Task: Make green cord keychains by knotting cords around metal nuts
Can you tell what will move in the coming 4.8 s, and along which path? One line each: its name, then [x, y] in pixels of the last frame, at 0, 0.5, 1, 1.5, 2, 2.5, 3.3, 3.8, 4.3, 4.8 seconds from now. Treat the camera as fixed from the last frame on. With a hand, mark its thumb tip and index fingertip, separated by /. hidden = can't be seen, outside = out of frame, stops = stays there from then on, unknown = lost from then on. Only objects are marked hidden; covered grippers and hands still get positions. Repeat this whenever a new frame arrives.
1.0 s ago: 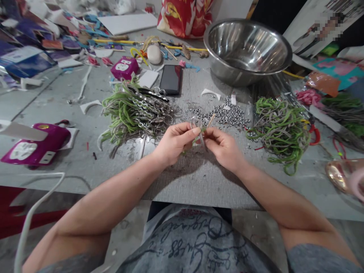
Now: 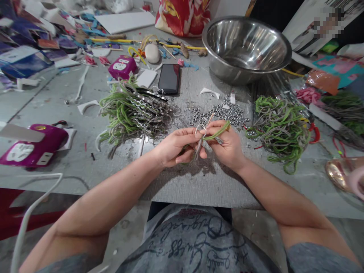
green and grey cords on a key ring: [204, 140] [203, 141] [206, 141] [205, 142] [203, 141] [200, 138] [195, 139] stops
left hand: [203, 134]/[198, 142] [203, 138]/[197, 144] [208, 141]/[200, 147] [208, 138]/[201, 145] [206, 134]/[200, 142] [200, 128]/[193, 137] [188, 118]/[182, 130] [189, 122]/[184, 131] [192, 125]/[189, 133] [193, 119]/[186, 132]
right hand: [207, 137]/[200, 136] [208, 146]/[208, 151] [200, 151]/[202, 156] [198, 152]/[199, 151] [194, 151]/[196, 151] [203, 138]/[204, 140] [196, 157]/[200, 160] [193, 173]/[197, 176] [195, 178]/[194, 181] [194, 152]/[204, 159]

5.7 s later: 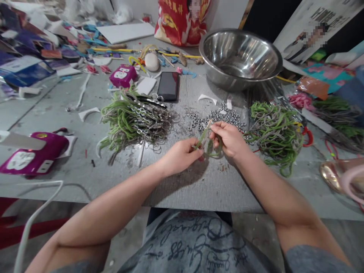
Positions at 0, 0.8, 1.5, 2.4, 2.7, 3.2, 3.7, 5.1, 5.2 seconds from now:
green and grey cords on a key ring: [207, 142] [208, 145] [203, 147] [204, 149] stops
left hand: [203, 152]/[202, 156] [189, 158]/[179, 168] [199, 163]/[188, 166] [197, 166]/[205, 168] [193, 168]/[204, 172] [193, 174]/[192, 179] [200, 157]/[200, 152] [194, 150]/[202, 152] [194, 150]/[203, 154]
right hand: [208, 125]/[211, 130] [227, 161]/[235, 159] [208, 174]/[208, 172] [211, 165]/[202, 163] [212, 165]/[207, 170] [215, 167]/[219, 176] [217, 153]/[206, 145] [218, 126]/[218, 127] [219, 125]/[219, 127]

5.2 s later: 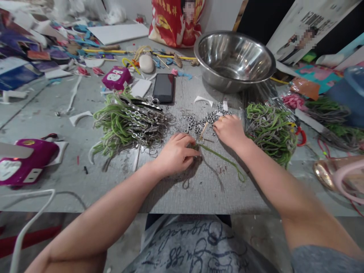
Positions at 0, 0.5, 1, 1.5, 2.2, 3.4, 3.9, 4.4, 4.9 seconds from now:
small metal nut: hidden hidden hidden [219, 183] [213, 156] hidden hidden hidden hidden
left hand: [191, 153]/[200, 156] [193, 157]/[199, 157] [196, 164]/[197, 165] [204, 167]/[206, 163] [204, 158]/[202, 164] [202, 176]/[199, 180] [188, 155]/[195, 156] [189, 156]/[192, 156] [179, 149]/[183, 148]
right hand: [216, 126]/[216, 129] [215, 125]/[216, 127] [220, 163]/[219, 166] [220, 181]/[223, 187] [212, 157]/[212, 161] [208, 190]/[217, 189] [201, 171]/[196, 162] [199, 172]/[197, 165] [203, 186]/[207, 170]

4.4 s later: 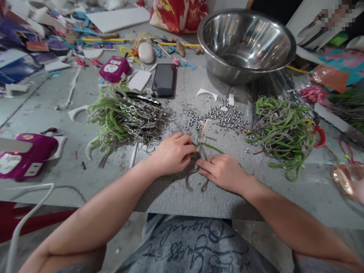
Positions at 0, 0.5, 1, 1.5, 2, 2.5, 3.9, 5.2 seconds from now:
left hand: [188, 154]/[192, 154] [178, 147]/[183, 146] [191, 164]/[188, 164] [189, 164]/[186, 165] [187, 164]/[185, 165] [186, 164]/[184, 166] [195, 161]/[187, 160] [201, 150]/[195, 154]
right hand: [199, 171]/[197, 164] [202, 186]/[207, 170] [211, 169]/[215, 171] [209, 177]/[217, 177] [218, 178]/[220, 183] [216, 187]/[219, 190] [219, 165]/[213, 163] [210, 159]/[206, 160]

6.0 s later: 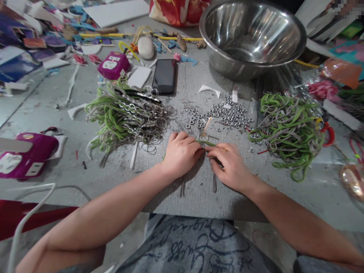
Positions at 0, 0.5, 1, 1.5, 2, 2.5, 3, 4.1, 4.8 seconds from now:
left hand: [202, 148]/[197, 152] [191, 137]/[190, 138] [176, 148]/[168, 145] [181, 148]/[179, 151] [199, 141]/[194, 146] [197, 141]/[194, 143] [206, 163]/[218, 151] [205, 158]/[203, 159] [200, 149]/[188, 151]
right hand: [211, 159]/[205, 159] [233, 143]/[230, 144] [235, 152]/[238, 153] [229, 149]/[230, 152] [212, 155]/[202, 154] [206, 163]/[209, 165] [207, 162]/[210, 164] [214, 150]/[206, 158] [213, 152]/[216, 162]

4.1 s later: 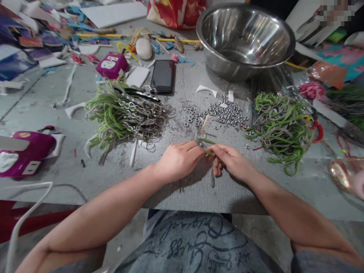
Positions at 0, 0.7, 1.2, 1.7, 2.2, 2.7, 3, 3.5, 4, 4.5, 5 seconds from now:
green and grey cords on a key ring: [205, 147] [203, 147] [201, 142] [202, 145] [203, 147] [199, 144] [199, 145] [201, 145] [201, 145] [204, 145] [206, 147]
left hand: [203, 154]/[201, 156] [198, 146]/[186, 149] [199, 158]/[214, 148] [202, 154]/[201, 156] [197, 148]/[195, 150] [193, 145]/[192, 148] [194, 147]/[194, 149] [196, 146]/[195, 148] [197, 147]/[195, 148] [199, 150]/[198, 146] [200, 150]/[200, 146]
right hand: [212, 146]/[204, 155] [210, 149]/[213, 159] [208, 155]/[208, 159] [207, 154]/[206, 158] [205, 150]/[204, 149] [202, 146]/[199, 144] [201, 148]/[200, 146] [204, 146]/[200, 145] [202, 147]/[201, 149] [208, 147]/[206, 149] [223, 143]/[223, 148]

